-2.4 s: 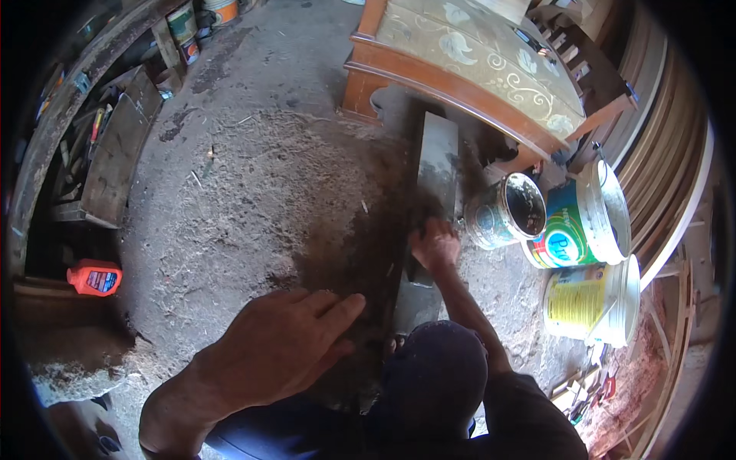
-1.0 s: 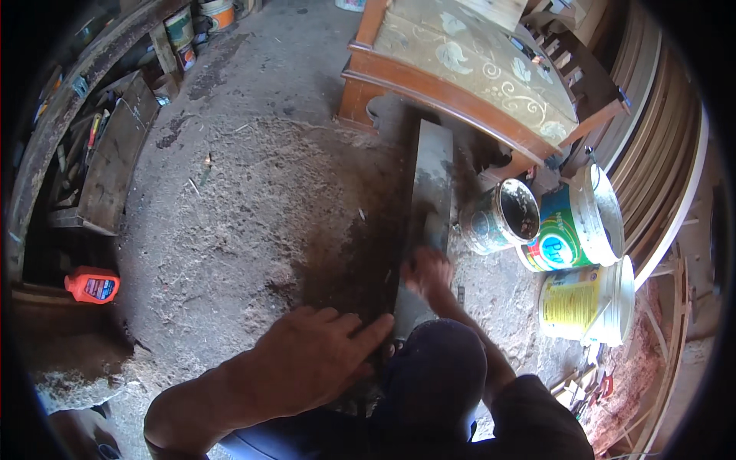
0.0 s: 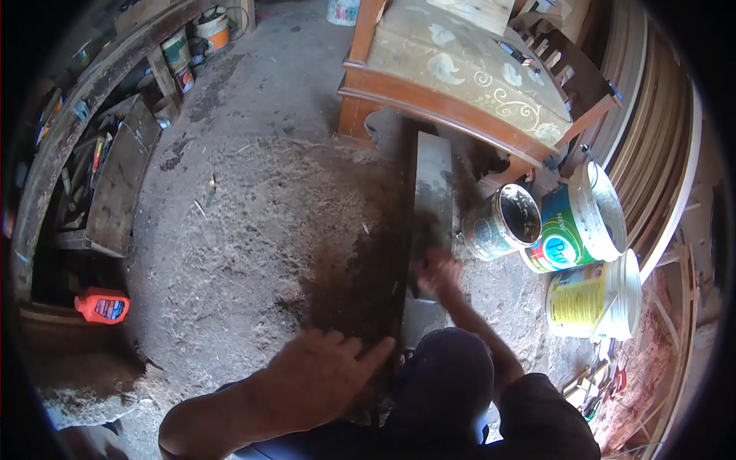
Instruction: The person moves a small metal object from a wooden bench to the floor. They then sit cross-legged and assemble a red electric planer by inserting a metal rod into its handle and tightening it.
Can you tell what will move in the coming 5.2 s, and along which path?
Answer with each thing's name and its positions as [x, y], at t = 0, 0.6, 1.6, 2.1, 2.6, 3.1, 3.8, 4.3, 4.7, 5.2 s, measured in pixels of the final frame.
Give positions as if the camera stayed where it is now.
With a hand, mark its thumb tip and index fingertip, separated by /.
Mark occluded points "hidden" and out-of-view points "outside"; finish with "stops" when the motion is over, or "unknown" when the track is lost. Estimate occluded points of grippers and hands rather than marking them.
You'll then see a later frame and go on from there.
metal blade sharpening jig with bolts: [430, 264] [414, 285] [405, 273] [422, 257] [436, 255] [438, 261] [418, 282] [405, 277] [423, 263] [420, 275]
right hand: [425, 269]/[431, 267] [410, 274]/[418, 269] [402, 272]/[411, 266] [418, 264]/[425, 260] [425, 262]/[434, 260] [426, 266]/[433, 264] [412, 275]/[418, 269] [400, 279]/[408, 273] [409, 269]/[418, 264] [405, 271]/[413, 266]

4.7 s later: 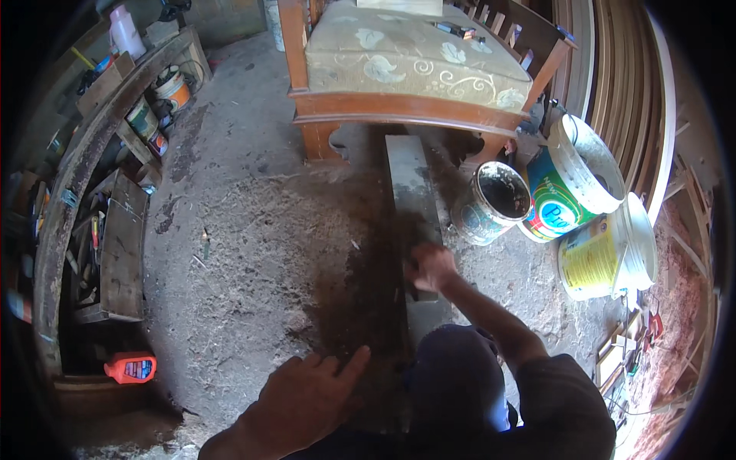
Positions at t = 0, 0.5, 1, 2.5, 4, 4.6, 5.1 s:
metal blade sharpening jig with bolts: [417, 264] [418, 277] [409, 281] [428, 250] [436, 263] [437, 262] [432, 274]
left hand: [361, 401]/[371, 351] [362, 395]/[375, 345] [370, 396]/[387, 344] [364, 402]/[378, 351] [369, 401]/[387, 349] stops
right hand: [405, 273]/[413, 267] [402, 276]/[409, 270] [406, 275]/[413, 271] [421, 264]/[429, 262] [419, 264]/[428, 260] [423, 265]/[431, 261] [419, 269]/[427, 266]

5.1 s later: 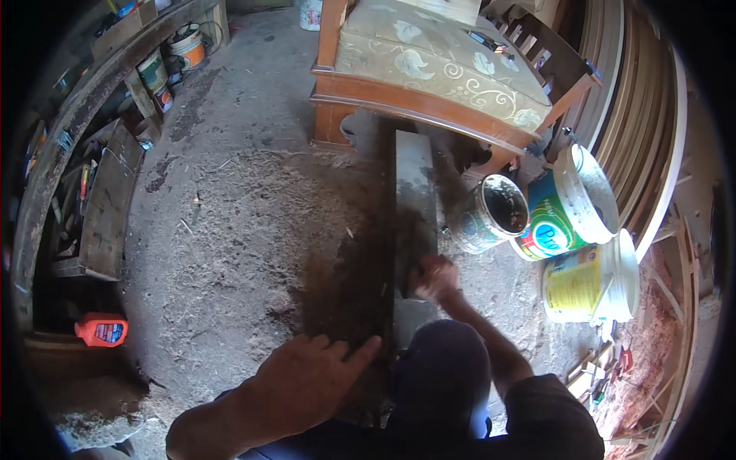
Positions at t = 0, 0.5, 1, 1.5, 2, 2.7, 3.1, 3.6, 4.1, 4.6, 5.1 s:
metal blade sharpening jig with bolts: [422, 274] [404, 283] [407, 281] [397, 266] [437, 257] [435, 254] [421, 239] [420, 230] [434, 223] [422, 231] [435, 221]
dark wet whetstone: [419, 253] [419, 253] [419, 253] [419, 253] [419, 253] [461, 261] [444, 250] [429, 246] [429, 253] [419, 251] [422, 256]
left hand: [354, 389]/[376, 338] [349, 388]/[374, 342] [352, 391]/[381, 342] [356, 372]/[365, 320] [375, 315]/[365, 291] [408, 299]/[397, 277] [401, 294]/[395, 275] stops
right hand: [410, 267]/[418, 265] [396, 274]/[403, 271] [408, 268]/[415, 266] [391, 264]/[399, 263] [452, 237]/[442, 240] [432, 246]/[433, 240] [410, 241]/[422, 228] [410, 229]/[424, 219] [422, 220]/[435, 211] [412, 230]/[424, 220] [422, 218]/[435, 208]

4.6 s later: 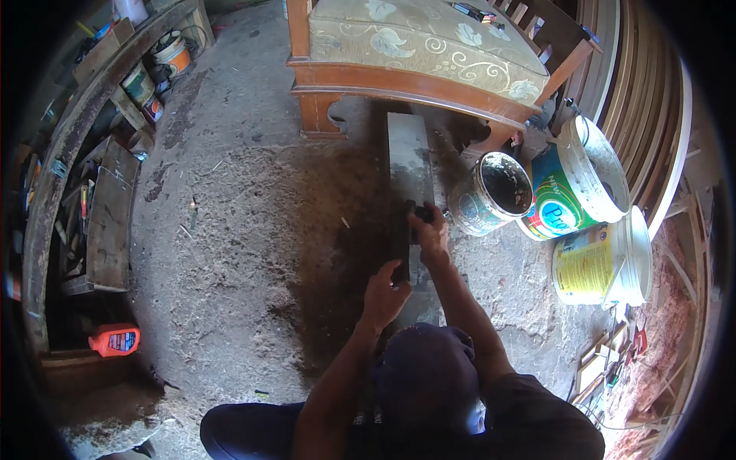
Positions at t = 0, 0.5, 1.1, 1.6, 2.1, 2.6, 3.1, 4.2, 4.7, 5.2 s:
metal blade sharpening jig with bolts: [421, 216] [433, 204] [423, 219] [428, 186] [490, 180] [501, 169] [442, 227] [473, 252] [469, 245] [472, 246]
dark wet whetstone: [403, 245] [404, 240] [401, 243] [409, 244] [417, 244] [423, 238] hidden hidden hidden hidden
left hand: [406, 284]/[398, 262] [406, 281]/[397, 260] [406, 284]/[397, 261] [402, 282]/[395, 261] [416, 285]/[412, 268] [420, 264]/[410, 249] [468, 250]/[419, 186] [469, 286]/[472, 198] [472, 288]/[468, 203] [472, 292]/[466, 204]
right hand: [409, 216]/[423, 204] [419, 202]/[433, 191] [410, 219]/[423, 207] [417, 182]/[433, 174] [489, 176]/[489, 172] [493, 169]/[502, 163] [434, 249]/[460, 233] [487, 227]/[487, 200] [471, 267]/[484, 205] [475, 249]/[482, 207]

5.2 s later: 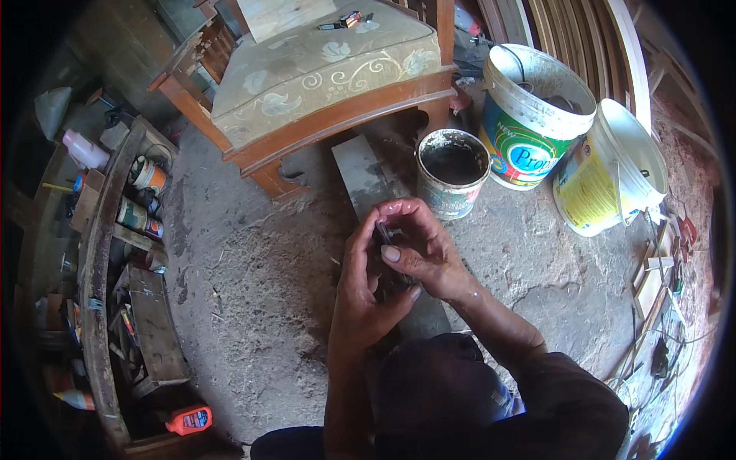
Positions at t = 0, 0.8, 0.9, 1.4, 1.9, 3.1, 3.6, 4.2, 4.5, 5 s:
metal blade sharpening jig with bolts: [391, 251] [326, 244] [323, 250] [327, 262] [318, 254] [330, 260] [309, 263] [260, 312] [226, 336] [208, 416]
dark wet whetstone: hidden [402, 248] [401, 247] [431, 194] [457, 167] hidden hidden hidden hidden hidden
small flat slotted planer blade: [467, 272] [467, 272] [467, 272] [467, 272] [467, 272] [467, 253] [410, 276] [292, 317] [255, 341] [235, 418]
left hand: [415, 290]/[374, 215] [316, 261]/[309, 215] [295, 257]/[304, 220] [296, 252]/[309, 228] [293, 255]/[302, 228] [311, 254]/[322, 236] [311, 268]/[308, 248] [272, 322]/[250, 301] [241, 343]/[216, 327] [190, 415]/[213, 411]
right hand: [386, 255]/[385, 212] [388, 292]/[401, 261] [393, 290]/[405, 261] [458, 226]/[459, 205] [465, 174]/[470, 156] [465, 250]/[470, 252] [458, 159]/[455, 155] [300, 296]/[300, 297] [267, 332]/[272, 330] [261, 429]/[272, 421]

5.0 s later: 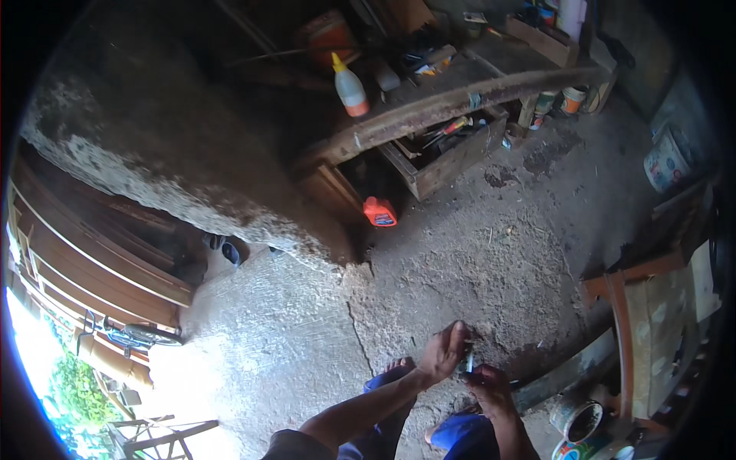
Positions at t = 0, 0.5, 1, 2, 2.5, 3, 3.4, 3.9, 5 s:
metal blade sharpening jig with bolts: [466, 342] [330, 300] [331, 167] hidden hidden hidden hidden hidden hidden
small flat slotted planer blade: [469, 361] [543, 314] [565, 366] [562, 311] [537, 365] [622, 320] hidden [267, 373] outside
light gray rectangular sharpening stone: [385, 76] [385, 76] [385, 76] [388, 85] [435, 112] [515, 176] [553, 232] [638, 362] outside
left hand: [463, 327]/[466, 337] [343, 271]/[343, 287] [314, 171]/[319, 169] [403, 99]/[376, 92] [398, 90]/[388, 76] [508, 192]/[509, 177] [550, 233]/[562, 232] [635, 357]/[640, 359] outside
right hand: [465, 379]/[469, 381] [550, 355]/[555, 352] [552, 384]/[549, 392] [541, 361]/[545, 372] [506, 393]/[496, 401] [583, 367]/[570, 378] unknown

